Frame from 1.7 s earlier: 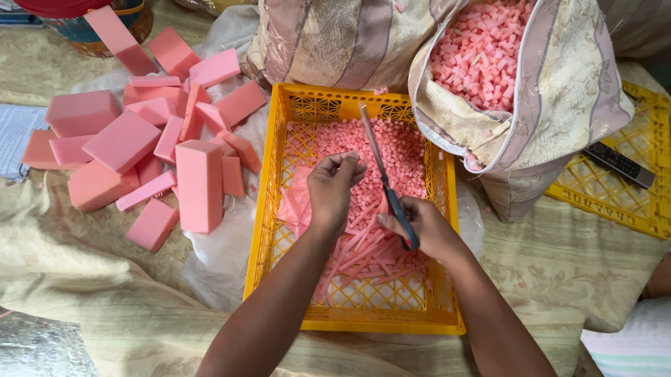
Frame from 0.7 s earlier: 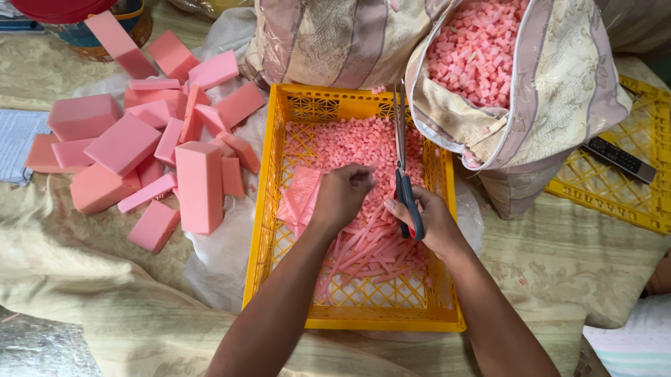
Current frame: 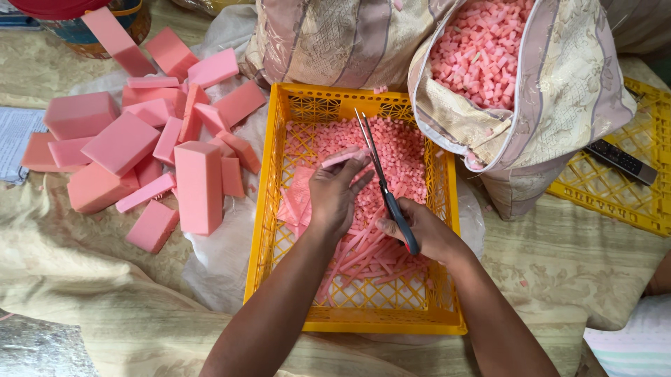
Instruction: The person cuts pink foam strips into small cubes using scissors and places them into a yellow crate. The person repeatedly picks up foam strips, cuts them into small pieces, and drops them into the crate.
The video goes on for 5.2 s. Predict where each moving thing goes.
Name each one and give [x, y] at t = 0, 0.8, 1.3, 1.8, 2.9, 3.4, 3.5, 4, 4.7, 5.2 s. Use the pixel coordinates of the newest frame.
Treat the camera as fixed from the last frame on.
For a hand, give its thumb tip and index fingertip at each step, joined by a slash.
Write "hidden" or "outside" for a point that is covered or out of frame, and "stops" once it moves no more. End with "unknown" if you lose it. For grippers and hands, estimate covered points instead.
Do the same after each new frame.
pink foam strip: [343, 157] [344, 164] [343, 163] [343, 164] [345, 160] [353, 154] [352, 154] [354, 154] stops

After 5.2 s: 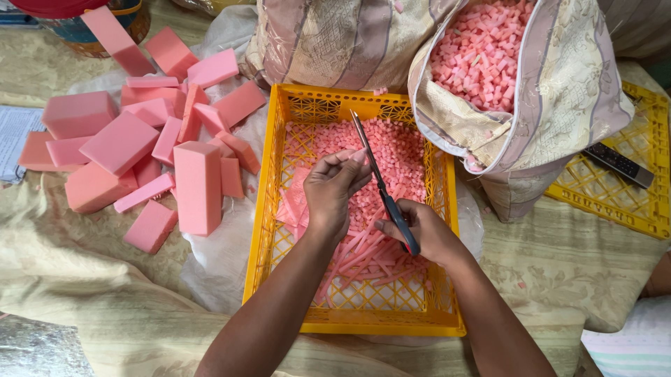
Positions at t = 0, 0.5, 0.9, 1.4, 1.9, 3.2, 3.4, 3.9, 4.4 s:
scissors with dark handles: [382, 186] [382, 186] [382, 185] [382, 186] [381, 188] [387, 183] [406, 170] [423, 166] [421, 166]
left hand: [354, 157]/[354, 154] [354, 156]/[359, 149] [357, 157]/[360, 151] [354, 155]/[360, 153] [353, 155]/[360, 151] [352, 156]/[344, 139] [358, 180]/[362, 166] [370, 240]/[375, 190] [378, 218]/[370, 209]
right hand: [380, 224]/[389, 225] [380, 227]/[381, 221] [378, 226]/[383, 221] [378, 226]/[383, 223] [376, 230]/[383, 225] [382, 220]/[388, 220] [396, 208]/[392, 206] [405, 197]/[404, 200] [398, 199]/[404, 198]

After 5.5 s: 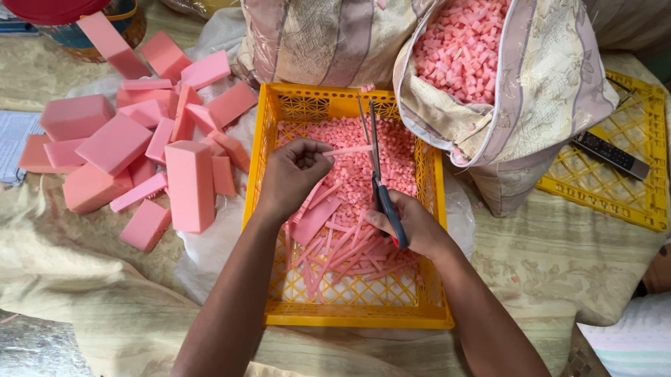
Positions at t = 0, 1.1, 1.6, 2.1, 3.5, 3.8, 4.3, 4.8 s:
left hand: [330, 162]/[329, 153] [331, 153]/[338, 152] [334, 158]/[339, 151] [335, 162]/[341, 149] [333, 161]/[338, 155] [328, 161]/[333, 155] [330, 160]/[342, 150] [334, 164]/[336, 169]
right hand: [369, 216]/[374, 215] [366, 225]/[369, 217] [363, 222]/[374, 223] [365, 224]/[371, 223] [366, 219]/[377, 221] [366, 220]/[381, 223] stops

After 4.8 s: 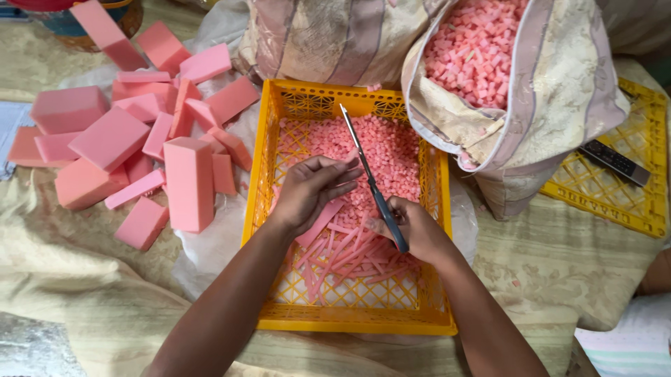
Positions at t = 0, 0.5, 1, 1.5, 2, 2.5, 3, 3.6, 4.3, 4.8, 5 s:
scissors with dark handles: [372, 182] [364, 189] stops
left hand: [337, 166]/[339, 170] [323, 159]/[324, 163] [324, 160]/[321, 162] [325, 161]/[323, 162] [331, 164]/[328, 167] [333, 163]/[333, 168] [335, 163]/[338, 166] [329, 157]/[334, 155] [335, 162]/[341, 159] stops
right hand: [367, 224]/[386, 227] [362, 231]/[380, 232] [362, 230]/[380, 232] [363, 236]/[375, 235] [362, 236]/[372, 230] [363, 235]/[373, 231] [363, 238]/[378, 235] [365, 232]/[383, 233] [362, 234]/[373, 232] [362, 236]/[381, 232] [361, 236]/[373, 233]

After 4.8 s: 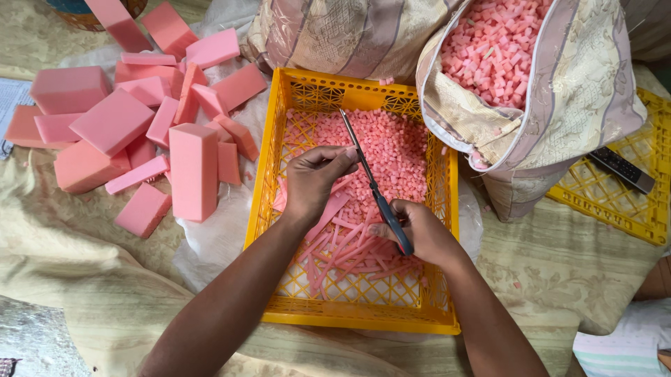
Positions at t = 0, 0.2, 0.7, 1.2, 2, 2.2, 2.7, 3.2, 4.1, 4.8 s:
scissors with dark handles: [373, 185] [374, 188] [406, 167] [395, 170] [396, 168] [400, 166] [389, 193] [366, 189] stops
left hand: [347, 156]/[350, 152] [349, 158]/[352, 155] [337, 181]/[329, 175] [354, 185]/[343, 182] [333, 163]/[328, 156] [336, 163]/[332, 161] [329, 154]/[334, 152] [329, 158]/[329, 153] [335, 157]/[335, 155] [335, 161]/[338, 153]
right hand: [371, 233]/[388, 229] [370, 233]/[381, 229] [389, 202]/[402, 210] [382, 212]/[403, 211] [385, 210]/[405, 207] [385, 208]/[407, 204] [380, 231]/[382, 226] [361, 231]/[374, 227] [359, 230]/[371, 224] [361, 225]/[376, 226]

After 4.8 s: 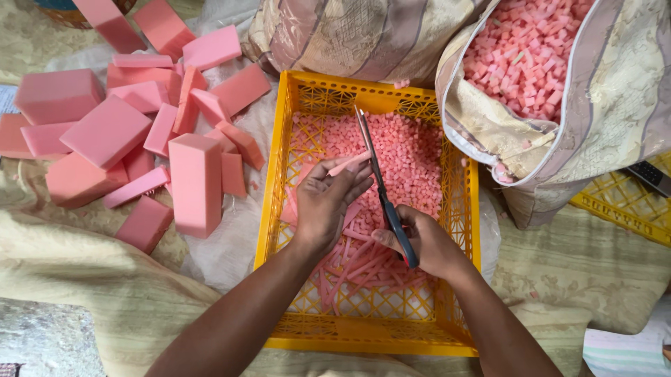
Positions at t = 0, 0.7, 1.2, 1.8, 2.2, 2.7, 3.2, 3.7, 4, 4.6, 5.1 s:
scissors with dark handles: [382, 192] [380, 193] [382, 194] [382, 193] [382, 193] [381, 196] [380, 197] [382, 193] [380, 198] [381, 197] [406, 182]
left hand: [347, 168]/[350, 158] [350, 168]/[353, 161] [354, 170]/[359, 162] [355, 170]/[358, 161] [353, 169]/[355, 164] [356, 169]/[358, 165] [355, 168]/[358, 161] [350, 167]/[353, 161] [352, 166]/[355, 162] [357, 168]/[360, 163] [361, 171]/[355, 161]
right hand: [375, 236]/[390, 235] [375, 242]/[387, 236] [374, 240]/[386, 233] [380, 238]/[390, 235] [376, 236]/[388, 235] [377, 242]/[384, 232] [379, 243]/[389, 237] [379, 236]/[387, 233] [378, 242]/[386, 235] [380, 244]/[390, 238] [391, 214]/[406, 224]

